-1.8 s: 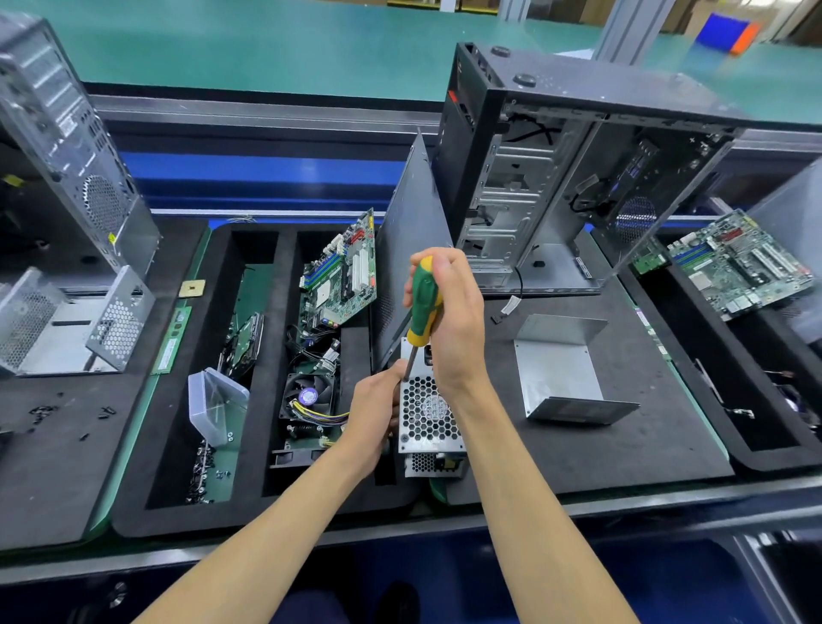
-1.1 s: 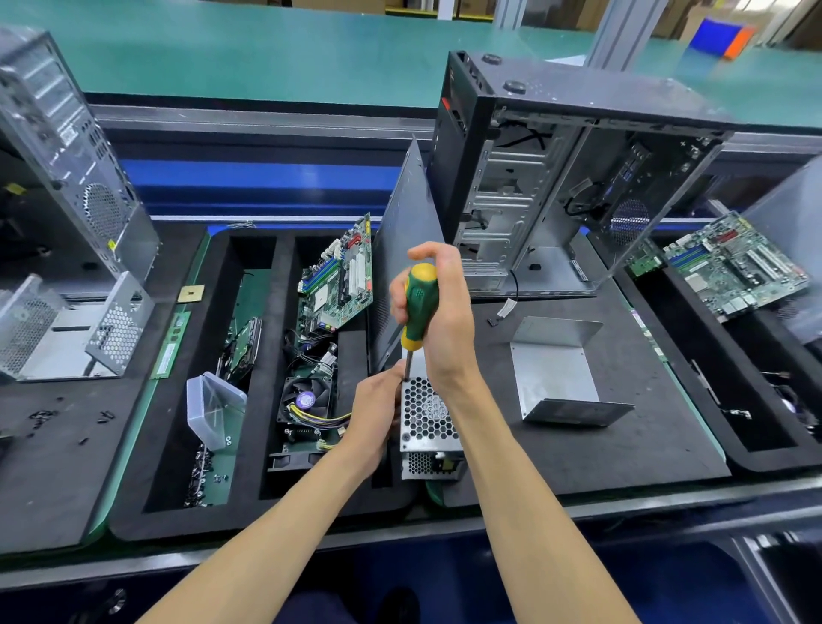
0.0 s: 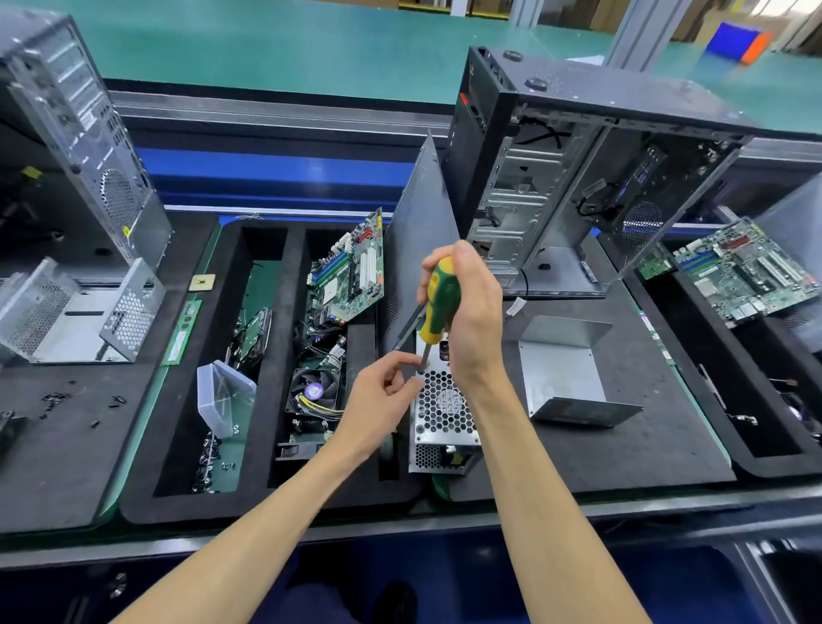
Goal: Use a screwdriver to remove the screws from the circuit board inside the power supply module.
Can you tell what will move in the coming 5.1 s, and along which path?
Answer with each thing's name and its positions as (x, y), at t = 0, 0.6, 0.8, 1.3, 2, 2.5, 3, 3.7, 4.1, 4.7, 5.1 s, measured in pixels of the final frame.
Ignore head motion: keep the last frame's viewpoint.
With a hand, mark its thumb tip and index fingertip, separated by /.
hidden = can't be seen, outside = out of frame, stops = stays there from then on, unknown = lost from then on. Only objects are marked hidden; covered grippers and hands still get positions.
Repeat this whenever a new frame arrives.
green and yellow screwdriver: (439, 310) (448, 310) (439, 307) (439, 309) (454, 312) (454, 310) (488, 301) (481, 314) (459, 313) (426, 309) (432, 303)
right hand: (453, 242)/(423, 268) (466, 251)/(440, 256) (455, 254)/(430, 265) (459, 253)/(422, 261) (475, 243)/(456, 266) (483, 243)/(451, 265) (548, 245)/(495, 266) (534, 259)/(488, 280) (479, 244)/(467, 262) (422, 237)/(421, 262) (456, 242)/(421, 241)

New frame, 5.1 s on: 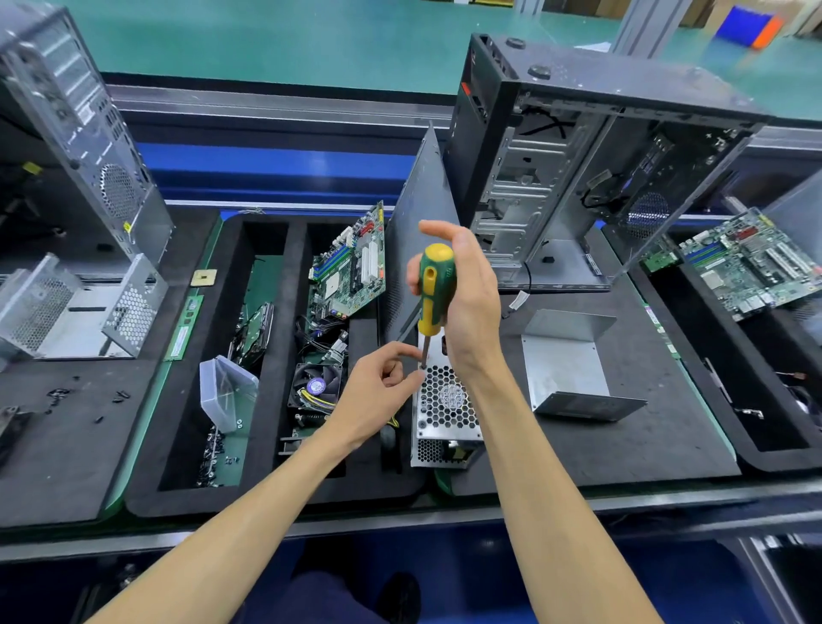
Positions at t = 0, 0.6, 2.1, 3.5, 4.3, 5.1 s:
green and yellow screwdriver: (433, 297) (447, 299) (441, 295) (489, 300) (492, 299) (500, 303)
left hand: (422, 367)/(426, 358) (421, 366)/(430, 359) (415, 364)/(427, 362) (427, 362)/(413, 370) (427, 366)/(426, 363) (426, 360)/(424, 369)
right hand: (457, 236)/(421, 235) (460, 237)/(453, 247) (438, 245)/(448, 238) (509, 253)/(483, 265) (514, 253)/(488, 265) (522, 260)/(498, 268)

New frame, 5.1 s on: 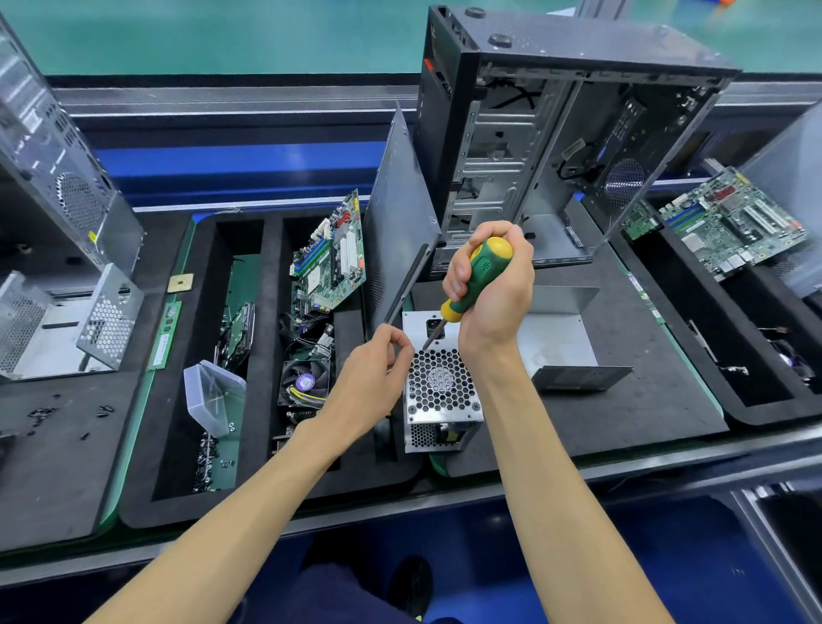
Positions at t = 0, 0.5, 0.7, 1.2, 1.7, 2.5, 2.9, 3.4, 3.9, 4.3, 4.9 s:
green and yellow screwdriver: (475, 282) (484, 281) (490, 281) (501, 280) (480, 282) (484, 284) (486, 283) (489, 282) (491, 281) (504, 273) (532, 272)
small black screw: (414, 354) (414, 354) (414, 354) (414, 354) (413, 354) (413, 354) (410, 338) (406, 318) (401, 297) (421, 336) hidden
left hand: (410, 347)/(408, 355) (415, 344)/(407, 353) (416, 344)/(408, 352) (410, 348)/(409, 352) (408, 350)/(407, 352) (409, 347)/(413, 346) (411, 354)/(406, 351) (414, 353)/(401, 353) (405, 298)/(394, 305) (420, 299)/(440, 307) (462, 355)/(471, 341)
right hand: (494, 236)/(470, 247) (501, 236)/(480, 247) (508, 238)/(488, 247) (525, 237)/(502, 245) (501, 237)/(480, 248) (501, 241)/(481, 250) (502, 242)/(481, 251) (506, 241)/(487, 250) (510, 241)/(491, 248) (527, 233)/(504, 242) (560, 219)/(527, 245)

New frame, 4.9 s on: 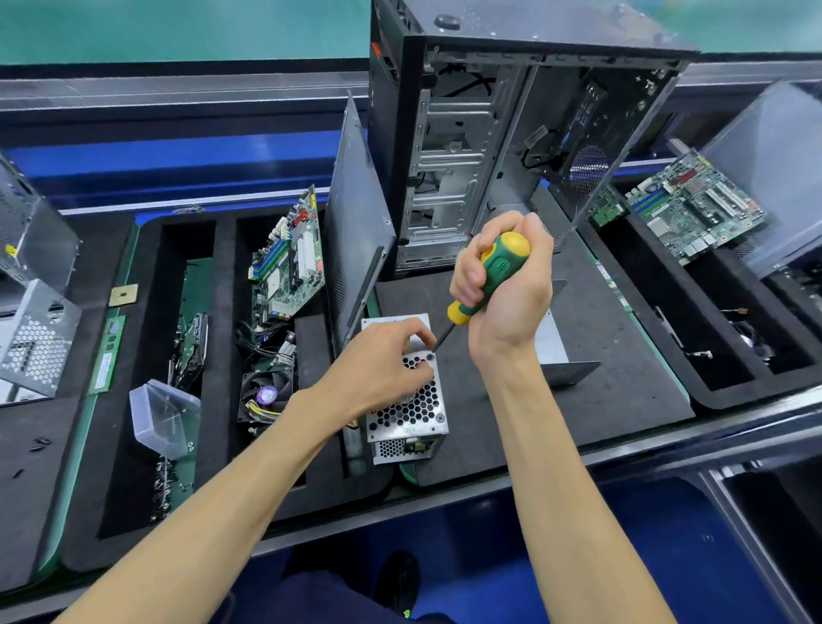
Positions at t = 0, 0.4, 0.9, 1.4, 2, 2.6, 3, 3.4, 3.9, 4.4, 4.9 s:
green and yellow screwdriver: (488, 278) (465, 286) (463, 284) (428, 291) (428, 285) (432, 291) (441, 292) (438, 290) (450, 289) (431, 283) (438, 297)
right hand: (515, 220)/(480, 251) (488, 225)/(454, 259) (484, 222)/(449, 258) (426, 226)/(430, 246) (442, 226)/(403, 237) (447, 226)/(415, 231) (467, 229)/(423, 228) (462, 234)/(422, 234) (468, 236)/(440, 235) (412, 221)/(433, 232) (448, 229)/(447, 241)

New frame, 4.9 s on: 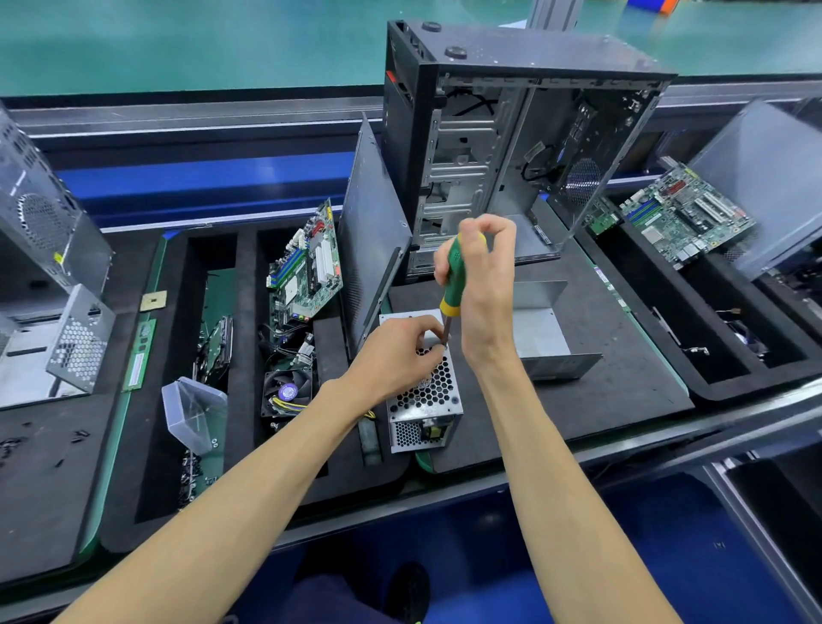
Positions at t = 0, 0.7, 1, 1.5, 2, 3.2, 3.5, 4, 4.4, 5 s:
green and yellow screwdriver: (455, 283) (479, 273) (499, 284) (524, 271) (474, 289) (375, 353) (393, 348) (389, 348) (377, 359) (370, 352)
small black screw: (444, 344) (447, 341) (444, 340) (406, 299) hidden hidden hidden hidden hidden hidden
left hand: (438, 345)/(444, 344) (453, 341)/(436, 340) (451, 337)/(433, 337) (404, 300)/(404, 308) (379, 328)/(371, 344) (389, 396)/(384, 406) (389, 405)/(378, 408) (388, 398)/(386, 414) (391, 398)/(388, 422) (377, 401)/(378, 416)
right hand: (464, 223)/(462, 235) (511, 218)/(474, 223) (540, 227)/(499, 247) (567, 215)/(526, 238) (520, 216)/(472, 258) (360, 285)/(364, 303) (396, 281)/(384, 296) (376, 285)/(388, 293) (364, 290)/(373, 302) (383, 281)/(333, 323)

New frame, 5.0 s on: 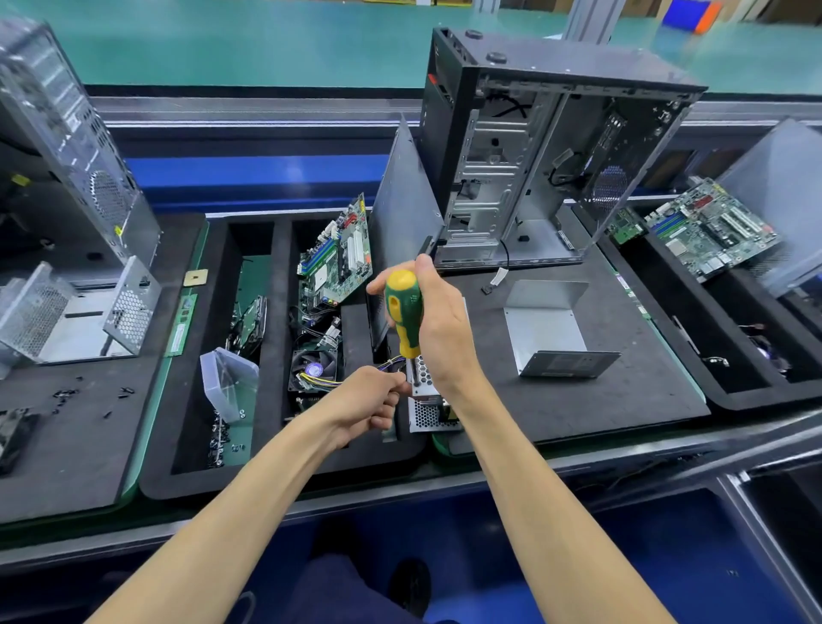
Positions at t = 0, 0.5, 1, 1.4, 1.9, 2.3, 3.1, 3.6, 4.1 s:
green and yellow screwdriver: (406, 318) (419, 313) (410, 309) (421, 312) (423, 313) (418, 310) (426, 314) (423, 304) (436, 301)
left hand: (401, 377)/(403, 390) (401, 377)/(409, 393) (401, 377)/(405, 392) (401, 373)/(406, 392) (394, 376)/(407, 403) (415, 383)/(417, 378) stops
right hand: (422, 254)/(375, 289) (432, 249)/(412, 274) (423, 254)/(385, 262) (438, 245)/(390, 271) (429, 246)/(410, 259) (419, 252)/(406, 263) (428, 246)/(418, 270) (430, 244)/(412, 260) (446, 238)/(427, 260)

